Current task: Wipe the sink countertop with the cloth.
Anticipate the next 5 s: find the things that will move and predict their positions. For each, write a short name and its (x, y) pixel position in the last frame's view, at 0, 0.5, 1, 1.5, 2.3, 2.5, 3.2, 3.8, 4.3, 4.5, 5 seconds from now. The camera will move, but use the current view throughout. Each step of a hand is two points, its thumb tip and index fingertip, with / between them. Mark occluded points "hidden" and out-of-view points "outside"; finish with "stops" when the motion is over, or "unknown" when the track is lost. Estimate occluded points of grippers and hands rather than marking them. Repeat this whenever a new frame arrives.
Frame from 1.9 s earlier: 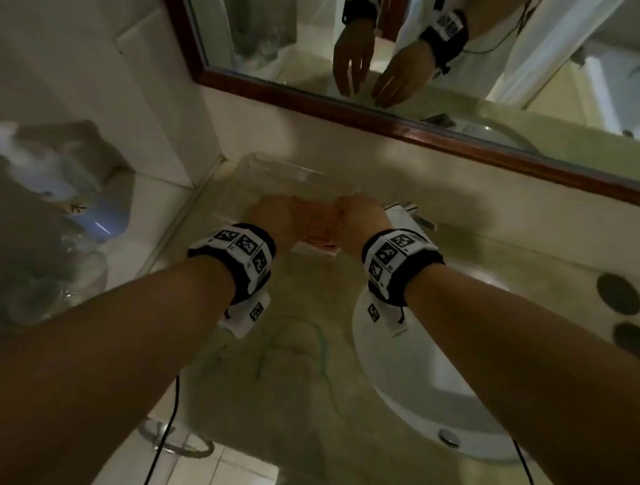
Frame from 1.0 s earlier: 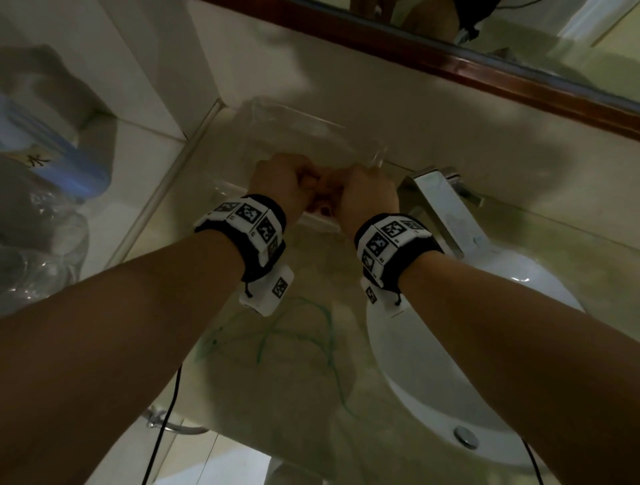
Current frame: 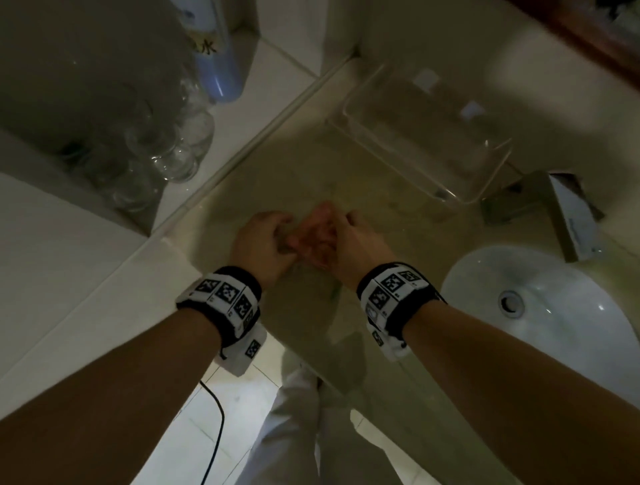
orange-pink cloth: (316, 236) (274, 261) (320, 228) (284, 274) (258, 312) (268, 316) (389, 258) (388, 293) (391, 358) (380, 369) (428, 387)
left hand: (302, 253)/(292, 220) (259, 258)/(267, 214) (280, 295)/(266, 214) (273, 294)/(266, 216) (235, 287)/(264, 215) (257, 291)/(266, 215) (273, 305)/(272, 216) (325, 329)/(357, 257) (351, 338)/(385, 270) (353, 340)/(389, 269) (354, 339)/(389, 275)
right hand: (318, 245)/(329, 215) (271, 281)/(266, 266) (316, 234)/(326, 217) (283, 293)/(285, 272) (262, 333)/(257, 318) (275, 337)/(269, 322) (389, 266)/(389, 249) (393, 305)/(390, 281) (391, 369)/(389, 353) (383, 388)/(383, 366) (424, 403)/(426, 381)

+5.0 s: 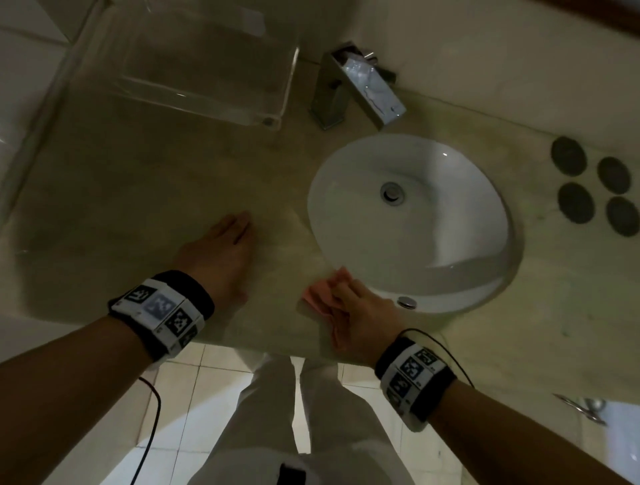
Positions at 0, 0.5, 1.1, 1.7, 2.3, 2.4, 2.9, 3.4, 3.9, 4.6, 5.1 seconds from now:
orange-pink cloth: (327, 298) (363, 307) (565, 293) (599, 264) (524, 335) (528, 334) (605, 272) (566, 330) outside (612, 276) outside
left hand: (245, 294)/(251, 220) (316, 293)/(317, 236) (512, 311)/(506, 254) (530, 343)/(528, 302) (505, 334)/(509, 299) (510, 331)/(513, 303) (508, 347)/(510, 310) (533, 362)/(530, 313) (543, 358)/(544, 310) (536, 362)/(535, 307) (541, 363)/(538, 307)
right hand: (327, 313)/(326, 294) (363, 317)/(361, 291) (568, 305)/(575, 277) (604, 270)/(596, 258) (528, 353)/(517, 336) (532, 353)/(532, 338) (616, 279)/(606, 262) (579, 344)/(567, 340) outside (622, 282)/(609, 268) outside

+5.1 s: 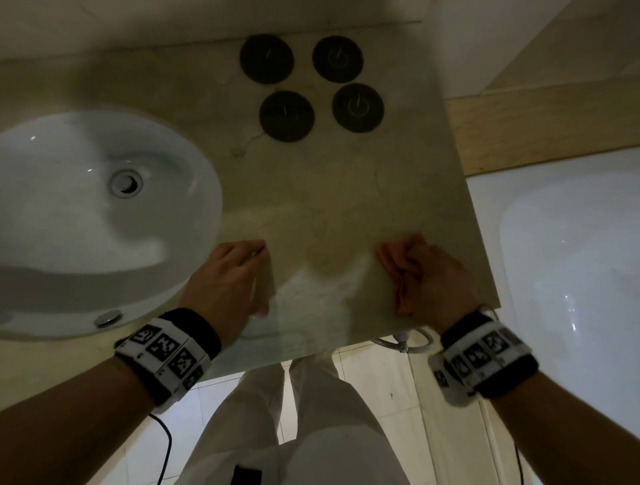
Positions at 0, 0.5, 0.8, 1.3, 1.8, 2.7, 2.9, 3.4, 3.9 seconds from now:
orange-pink cloth: (400, 263) (295, 251) (367, 253) (243, 280) (126, 302) outside outside outside outside
left hand: (258, 333)/(255, 265) (259, 333)/(259, 263) (261, 333)/(254, 264) (232, 328)/(223, 271) (122, 321)/(99, 280) outside outside outside outside
right hand: (394, 260)/(400, 261) (296, 256)/(302, 255) (366, 255)/(373, 248) (243, 289)/(245, 275) (115, 290)/(138, 284) outside outside outside outside

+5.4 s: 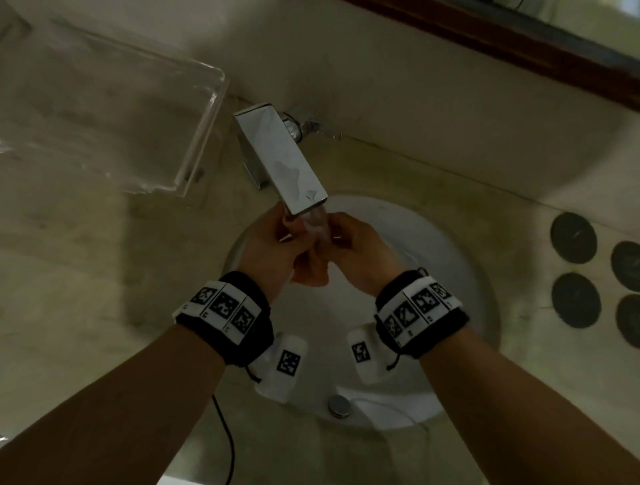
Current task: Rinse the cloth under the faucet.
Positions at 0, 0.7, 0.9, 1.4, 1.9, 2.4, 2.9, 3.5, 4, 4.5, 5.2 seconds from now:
orange-pink cloth: (310, 250) (320, 246) (322, 235) (318, 235) (311, 255) (314, 240) (312, 239) (312, 242) (313, 245) (316, 238) (307, 228)
left hand: (315, 230)/(314, 207) (310, 223)/(298, 205) (324, 246)/(319, 217) (318, 236)/(304, 237) (310, 214)/(320, 230) (316, 226)/(324, 228) (332, 259)/(331, 245) (332, 256)/(323, 249) (313, 241)/(306, 245) (313, 238)/(312, 236) (324, 239)/(314, 219)
right hand: (309, 243)/(310, 230) (345, 236)/(338, 205) (334, 251)/(332, 215) (332, 232)/(333, 225) (311, 253)/(308, 243) (312, 239)/(314, 231) (328, 245)/(322, 227) (325, 242)/(320, 217) (312, 250)/(322, 237) (316, 257)/(317, 245) (312, 219)/(319, 223)

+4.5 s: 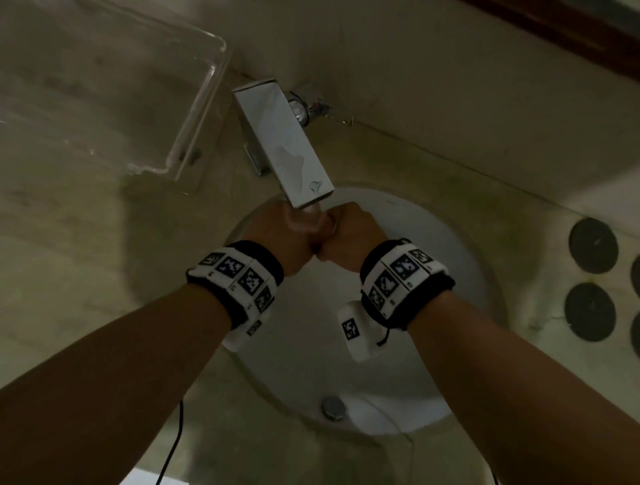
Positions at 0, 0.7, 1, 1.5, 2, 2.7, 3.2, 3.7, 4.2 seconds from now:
orange-pink cloth: (319, 232) (310, 222) (318, 226) (315, 230) (311, 232) (317, 225) (315, 232) (309, 250) (312, 241)
left hand: (316, 232)/(315, 231) (328, 235)/(319, 212) (317, 224)/(308, 219) (293, 212)/(288, 237) (309, 207)/(307, 228) (320, 216)/(317, 206) (293, 199)/(311, 214) (311, 205)/(318, 237) (305, 211)/(314, 217)
right hand: (318, 252)/(320, 240) (316, 213)/(324, 216) (342, 211)/(336, 219) (338, 231)/(336, 231) (311, 220)/(326, 226) (320, 218)/(326, 203) (346, 204)/(341, 205) (313, 213)/(310, 218) (325, 213)/(315, 203)

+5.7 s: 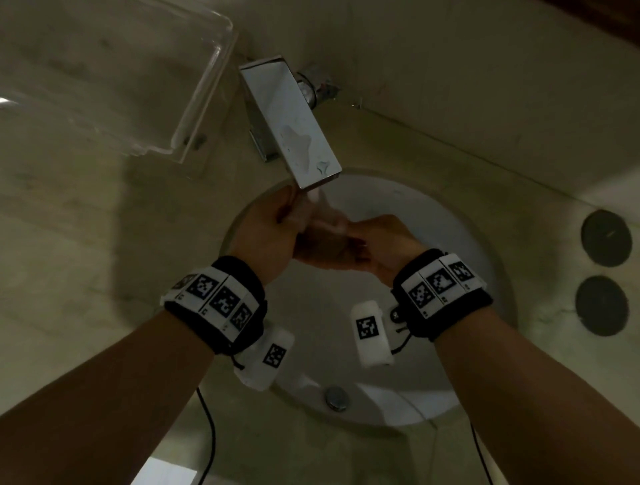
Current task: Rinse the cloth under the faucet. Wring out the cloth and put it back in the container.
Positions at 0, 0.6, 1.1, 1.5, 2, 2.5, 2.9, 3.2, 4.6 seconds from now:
orange-pink cloth: (328, 240) (323, 220) (313, 217) (312, 214) (325, 220) (349, 235) (358, 236) (350, 236) hidden
left hand: (311, 194)/(325, 204) (298, 205)/(301, 201) (310, 225)/(314, 195) (313, 229)/(313, 187) (301, 236)/(318, 184) (328, 235)/(334, 240) (353, 238)/(338, 256) (348, 217)/(367, 234) (379, 271)/(368, 244)
right hand: (333, 225)/(331, 232) (363, 235)/(361, 228) (351, 158)/(363, 100) (343, 142)/(345, 99) (332, 233)/(342, 222) (356, 230)/(355, 223) (358, 227)/(386, 215) (350, 249)/(362, 220) (378, 263)/(356, 214)

